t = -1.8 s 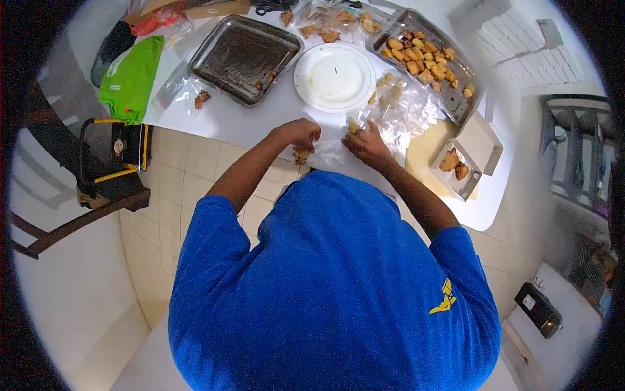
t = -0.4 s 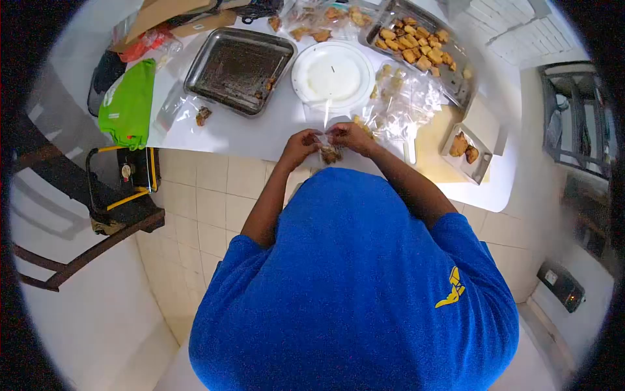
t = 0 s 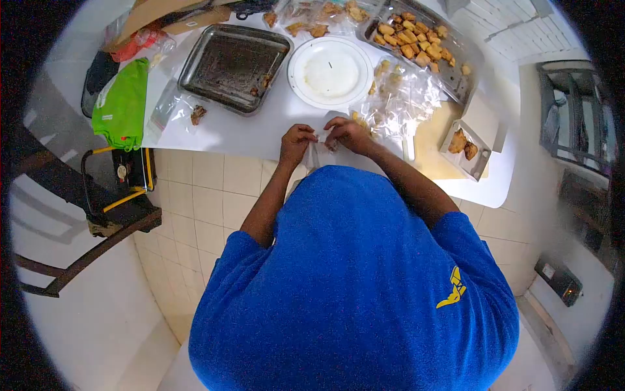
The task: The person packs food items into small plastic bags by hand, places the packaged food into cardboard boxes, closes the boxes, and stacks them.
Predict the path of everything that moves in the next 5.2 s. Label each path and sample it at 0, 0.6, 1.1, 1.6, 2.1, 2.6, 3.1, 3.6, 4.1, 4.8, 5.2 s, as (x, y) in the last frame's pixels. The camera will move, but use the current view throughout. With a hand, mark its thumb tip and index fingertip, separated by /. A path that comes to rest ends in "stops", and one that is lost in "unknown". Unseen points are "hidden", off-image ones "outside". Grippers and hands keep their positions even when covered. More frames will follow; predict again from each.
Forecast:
small clear plastic bag of brown food: (314, 147) (325, 149) (327, 140) (325, 144) (322, 133) (315, 130) (351, 135) (423, 162) (460, 156) stops
left hand: (307, 139)/(315, 137) (321, 143)/(310, 133) (324, 149)/(322, 136) (323, 158)/(326, 147) (318, 140)/(313, 132) (317, 139)/(312, 127) (356, 140)/(347, 129) (431, 164)/(426, 161) (467, 157)/(473, 147) (461, 167)/(470, 154) (457, 159)/(461, 154)
right hand: (335, 139)/(328, 140) (332, 144)/(337, 124) (331, 149)/(326, 135) (334, 152)/(334, 148) (331, 140)/(331, 127) (324, 139)/(319, 129) (366, 140)/(365, 131) (441, 170)/(439, 162) (477, 164)/(483, 154) (473, 165)/(475, 162) (468, 167)/(470, 166)

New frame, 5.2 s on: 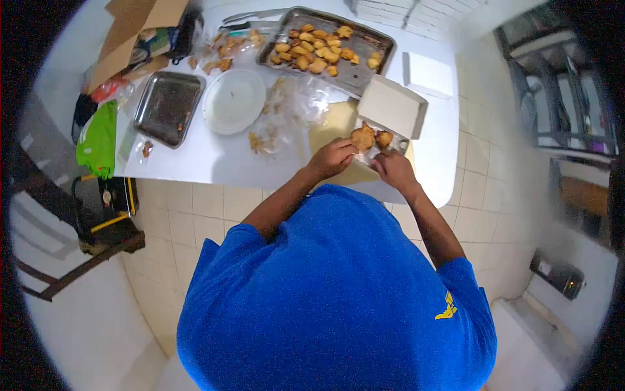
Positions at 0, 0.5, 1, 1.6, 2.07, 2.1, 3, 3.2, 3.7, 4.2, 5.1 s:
small clear plastic bag of yellowish food: hidden hidden hidden (274, 120) (248, 131) (244, 131) (200, 144) (202, 143) (212, 146) (228, 153) (228, 151)
small clear plastic bag of yellow food pieces: (260, 143) (262, 142) (256, 148) (251, 153) stops
left hand: (351, 157)/(355, 151) (262, 144)/(251, 141) (243, 147)/(238, 147) (266, 133)/(265, 122) (216, 133)/(215, 129) (211, 131)/(210, 127) (183, 153)/(181, 150) (181, 152)/(180, 147) (192, 148)/(201, 143) (211, 153)/(215, 147) (215, 159)/(214, 156)
right hand: (373, 164)/(379, 163) (331, 147)/(335, 146) (267, 164)/(278, 164) (291, 138)/(298, 141) (284, 128)/(286, 131) (278, 126)/(278, 127) (221, 137)/(214, 131) (228, 134)/(220, 129) (226, 141)/(226, 137) (243, 146)/(245, 133) (254, 145)/(249, 146)

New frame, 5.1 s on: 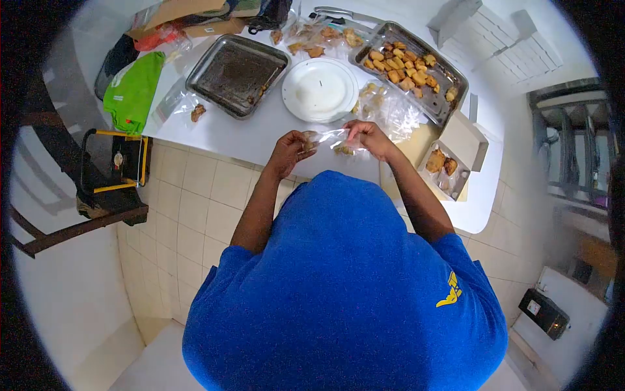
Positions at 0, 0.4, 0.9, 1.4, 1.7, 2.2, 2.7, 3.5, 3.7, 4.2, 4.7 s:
small clear plastic bag of yellowish food: (324, 139) (324, 137) (325, 135) (324, 112) (324, 114) (321, 111) (321, 129) (319, 133) (323, 131) (340, 127) (351, 139)
left hand: (305, 143)/(306, 139) (304, 139)/(309, 139) (312, 142)/(305, 131) (313, 128)/(312, 116) (319, 120)/(318, 110) (316, 119)/(312, 113) (325, 133)/(317, 117) (312, 125)/(306, 120) (316, 131)/(310, 122) (336, 141)/(338, 128) (357, 158)/(346, 128)
right hand: (353, 141)/(349, 140) (357, 136)/(360, 139) (352, 135)/(355, 132) (356, 93)/(353, 78) (332, 110)/(329, 98) (334, 127)/(330, 106) (334, 143)/(327, 123) (344, 156)/(322, 146) (340, 156)/(330, 146) (345, 119)/(348, 120) (359, 121)/(363, 123)

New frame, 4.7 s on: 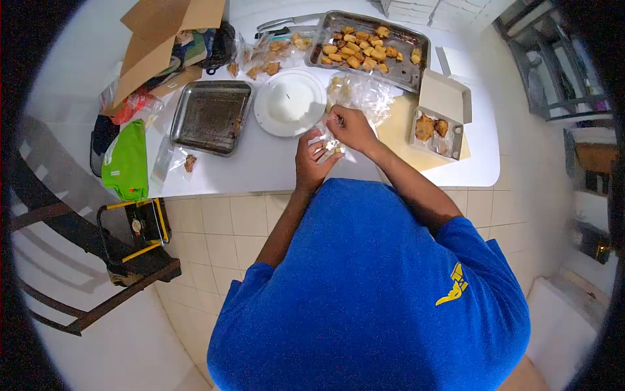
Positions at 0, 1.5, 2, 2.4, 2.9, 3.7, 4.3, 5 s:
small clear plastic bag of yellowish food: (324, 140) (436, 167) (441, 143) (441, 143) hidden hidden hidden hidden
white cardboard food box: (439, 121) (439, 121) (441, 122) (440, 123) (439, 136) (442, 121) outside outside
left hand: (339, 156)/(317, 131) (432, 169)/(428, 160) (426, 143)/(423, 131) (446, 124)/(440, 113) (407, 123)/(419, 115) (441, 140)/(420, 111) outside outside
right hand: (327, 120)/(333, 120) (432, 176)/(429, 181) (465, 125)/(466, 120) (458, 115)/(459, 107) (469, 140)/(462, 128) (458, 145)/(463, 120) outside (483, 95)/(485, 67)

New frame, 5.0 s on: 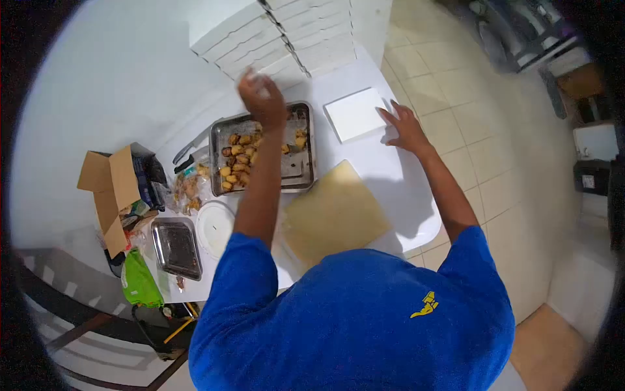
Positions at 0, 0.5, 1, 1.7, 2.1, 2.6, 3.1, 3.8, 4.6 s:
white cardboard food box: (356, 114) (349, 117) (351, 195) (320, 223) (333, 202) (310, 236) (310, 236) (310, 236) hidden
clear plastic bag with yellow food: hidden hidden hidden hidden hidden hidden (235, 268) (210, 311) (214, 293)
left hand: (269, 74)/(251, 70) (318, 232)/(323, 227) (345, 215)/(343, 203) (312, 248)/(307, 242) (307, 273)/(304, 269) (282, 316)/(280, 311) (261, 341)/(262, 337) (216, 315)/(212, 307) (216, 299)/(217, 294)
right hand: (392, 142)/(380, 107) (372, 135)/(340, 104) (362, 213)/(351, 174) (321, 235)/(320, 212) (356, 174)/(352, 152) (277, 259)/(250, 264) (238, 269)/(233, 265) (197, 310)/(191, 302) (191, 280)/(200, 282)

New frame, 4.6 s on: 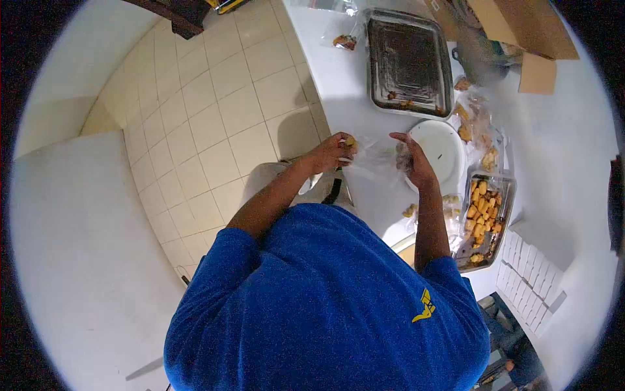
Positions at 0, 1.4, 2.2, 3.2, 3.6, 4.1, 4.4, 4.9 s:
clear plastic bag with yellow food: (371, 156) (199, 73) (224, 44) (204, 99) (212, 104) (202, 90) (214, 98) (216, 109)
left hand: (354, 148)/(354, 141) (186, 78)/(190, 69) (208, 43)/(201, 43) (171, 101)/(185, 87) (184, 104)/(206, 95) (173, 102)/(191, 83) (184, 95)/(205, 89) (187, 108)/(199, 110)
right hand: (408, 134)/(393, 137) (209, 60)/(217, 41) (239, 31)/(236, 18) (225, 82)/(227, 82) (235, 85)/(236, 91) (226, 71)/(227, 68) (233, 74)/(232, 74) (245, 85)/(239, 94)

